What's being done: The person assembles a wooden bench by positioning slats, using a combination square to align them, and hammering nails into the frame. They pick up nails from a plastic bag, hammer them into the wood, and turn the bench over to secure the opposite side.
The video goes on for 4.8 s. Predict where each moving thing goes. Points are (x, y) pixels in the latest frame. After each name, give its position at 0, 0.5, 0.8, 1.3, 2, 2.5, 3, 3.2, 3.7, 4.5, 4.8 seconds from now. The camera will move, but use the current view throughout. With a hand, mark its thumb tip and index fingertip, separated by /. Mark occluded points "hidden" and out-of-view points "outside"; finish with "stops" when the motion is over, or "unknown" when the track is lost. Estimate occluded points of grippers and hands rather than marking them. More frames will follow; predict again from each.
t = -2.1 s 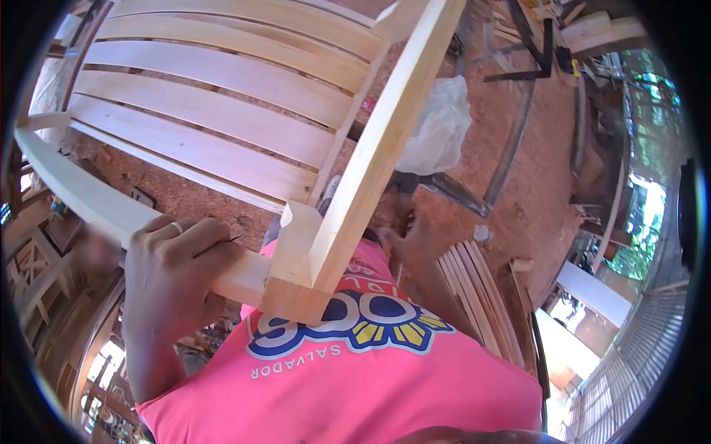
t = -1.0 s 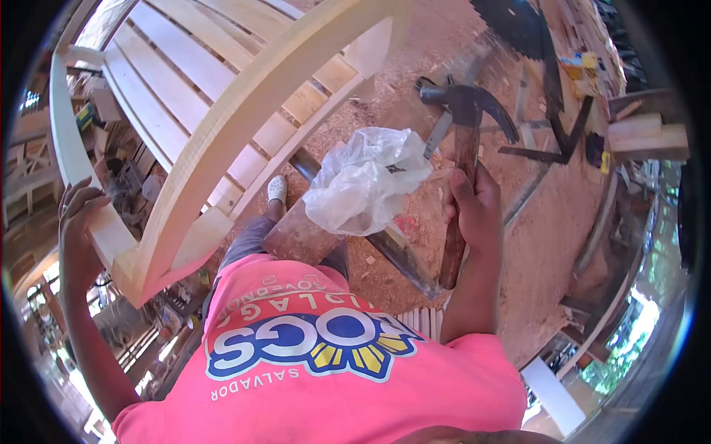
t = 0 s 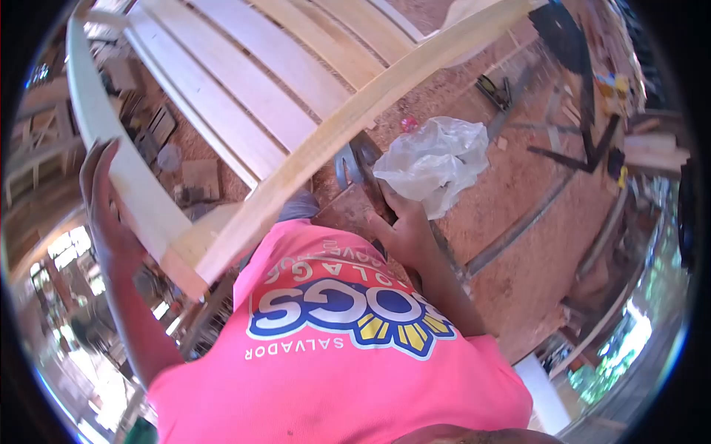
claw hammer with wooden handle: (369, 180) (376, 133) (380, 133) (380, 149) (420, 93) (414, 86) (410, 91) (413, 87) (411, 88) (402, 97) (405, 94)
left hand: (142, 192)/(114, 145) (132, 193)/(135, 128) (116, 92)/(128, 68) (381, 51)/(388, 48) (376, 79)/(387, 81) (374, 83)/(383, 87) (377, 85)/(381, 86) (378, 87)/(380, 87) (377, 87)/(382, 87) (373, 87)/(382, 90) (373, 78)/(390, 71)
right hand: (371, 215)/(377, 177) (369, 181)/(375, 163) (370, 180)/(377, 171) (376, 180)/(385, 156) (410, 147)/(414, 143) (421, 140)/(423, 137) (417, 142)/(416, 135) (418, 143)/(418, 134) (408, 143)/(410, 129) (409, 146)/(411, 141) (414, 138)/(417, 137)

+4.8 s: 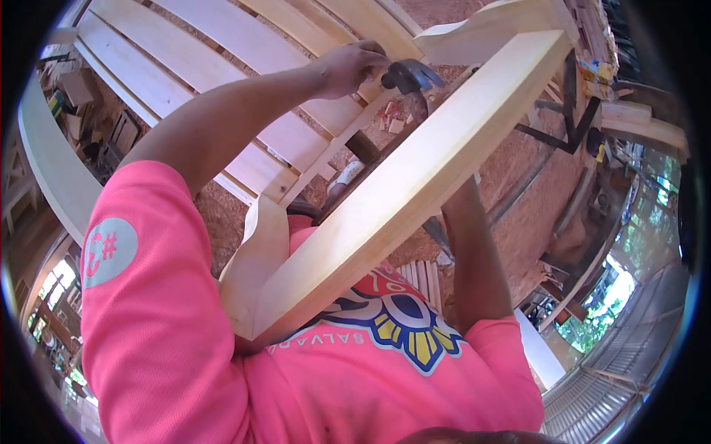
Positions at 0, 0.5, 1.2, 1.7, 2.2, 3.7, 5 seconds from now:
claw hammer with wooden handle: (414, 97) (444, 86) (386, 135) (388, 127) (422, 78) (429, 87) (380, 234)
left hand: (370, 73)/(387, 65) (347, 79)/(371, 47) (358, 74)/(381, 45) (360, 75)/(381, 41) (338, 72)/(363, 36) (337, 68)/(363, 34) (467, 157)/(475, 149)
right hand: (426, 145)/(426, 141) (443, 150)/(448, 123) (403, 165)/(382, 136) (400, 175)/(396, 126) (433, 129)/(432, 109) (415, 140)/(427, 112) (394, 266)/(397, 246)

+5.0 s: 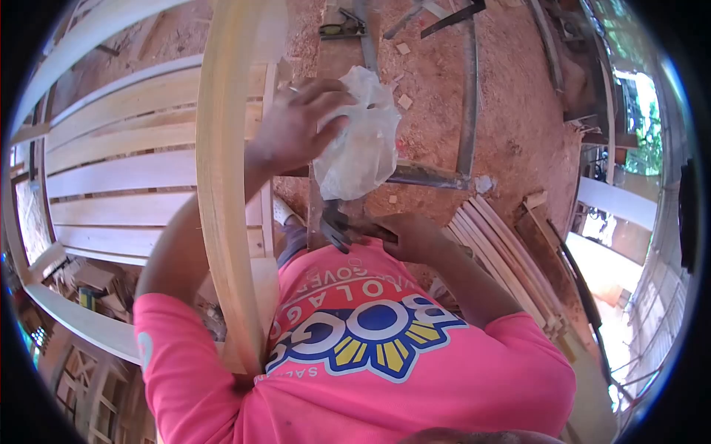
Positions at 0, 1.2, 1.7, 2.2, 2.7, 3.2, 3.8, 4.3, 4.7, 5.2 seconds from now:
claw hammer with wooden handle: (353, 226) (383, 235) (383, 228) (352, 210) (275, 150) (256, 158) (253, 169) (287, 167) (291, 168) (262, 224)
small metal nail: hidden hidden hidden (215, 156) (239, 165) (240, 164) (235, 165) hidden hidden hidden
left hand: (340, 116)/(342, 103) (349, 128)/(353, 119) (351, 108)/(350, 103) (220, 155)/(227, 151) (242, 168)/(247, 164) (242, 169)/(246, 161) (240, 170)/(245, 162) (219, 186)/(215, 148) stops
right hand: (385, 244)/(377, 225) (402, 257)/(401, 246) (398, 252)/(400, 240) (363, 239)/(366, 227) (316, 216)/(324, 199) (302, 205)/(303, 190) (299, 206)/(301, 196) (336, 218)/(329, 184) (345, 218)/(331, 179) (314, 223)/(302, 210)

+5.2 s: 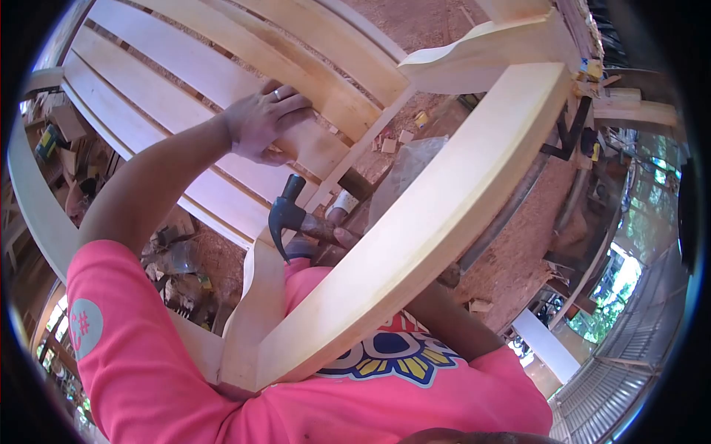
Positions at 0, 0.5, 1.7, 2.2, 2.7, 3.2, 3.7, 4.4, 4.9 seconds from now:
claw hammer with wooden handle: (311, 225) (319, 219) (329, 216) (327, 216) (328, 215) (356, 174) (366, 171) (379, 170) (364, 181)
right hand: (364, 258)/(359, 239) (363, 255)/(358, 231) (367, 257)/(364, 238) (368, 253)/(373, 236) (368, 255)/(370, 231) (377, 255)/(375, 228) (378, 248)/(379, 220) (378, 242)/(382, 222) (367, 237)/(369, 215)

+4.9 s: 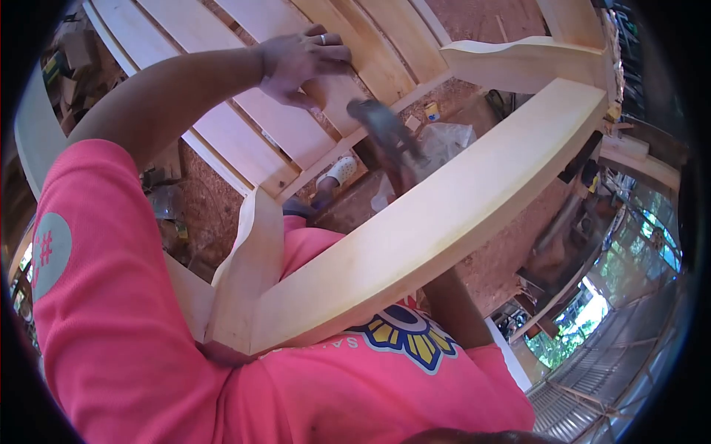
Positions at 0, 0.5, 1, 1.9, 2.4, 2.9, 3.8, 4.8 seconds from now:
claw hammer with wooden handle: (389, 147) (403, 146) (369, 238) (370, 248) (363, 248) (362, 242) (353, 248) (362, 240)
white plastic bag of nails: (435, 151) (435, 151) (435, 151) (441, 196) (446, 201) (455, 218) (440, 218) (438, 174)
left hand: (308, 99)/(350, 72) (310, 100)/(350, 72) (368, 118)/(390, 104) (441, 182)/(449, 181) (440, 216)/(459, 212) (448, 242)/(459, 242) (428, 253)/(437, 238) (441, 163)/(466, 173)
right hand: (380, 205)/(386, 182) (375, 205)/(381, 178) (377, 270)/(384, 250) (371, 280)/(378, 267) (366, 278)/(380, 255) (370, 274)/(380, 257) stops

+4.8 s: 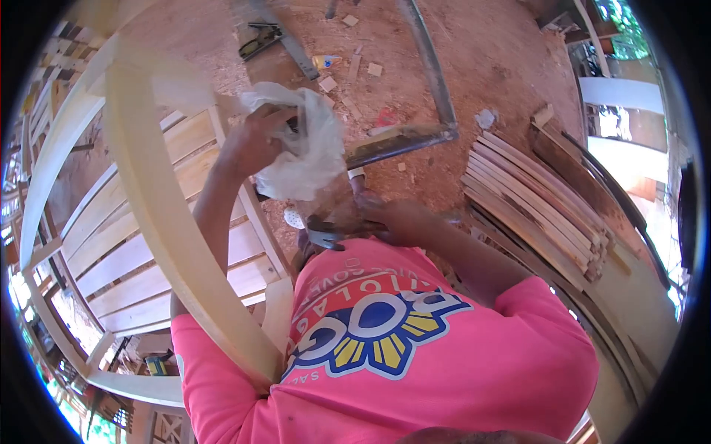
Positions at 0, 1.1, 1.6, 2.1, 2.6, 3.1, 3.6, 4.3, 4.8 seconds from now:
claw hammer with wooden handle: (339, 230) (344, 235) (360, 230) (235, 233) (231, 256) (238, 256) (265, 270) (261, 284) (259, 285)
white plastic bag of nails: (291, 142) (275, 154) stops
left hand: (278, 139)/(294, 112) (194, 148)/(198, 143) (159, 375)/(155, 369) (237, 261)/(234, 255) (249, 250)/(246, 241) (251, 252)/(248, 243) (232, 268)/(210, 254) stops
right hand: (377, 236)/(368, 219) (360, 244)/(366, 230) (349, 244)/(354, 226) (280, 263)/(286, 241) (281, 278)/(278, 262) (286, 270)/(279, 261) (303, 268)/(295, 257) (286, 277)/(276, 259) (287, 278)/(272, 264)

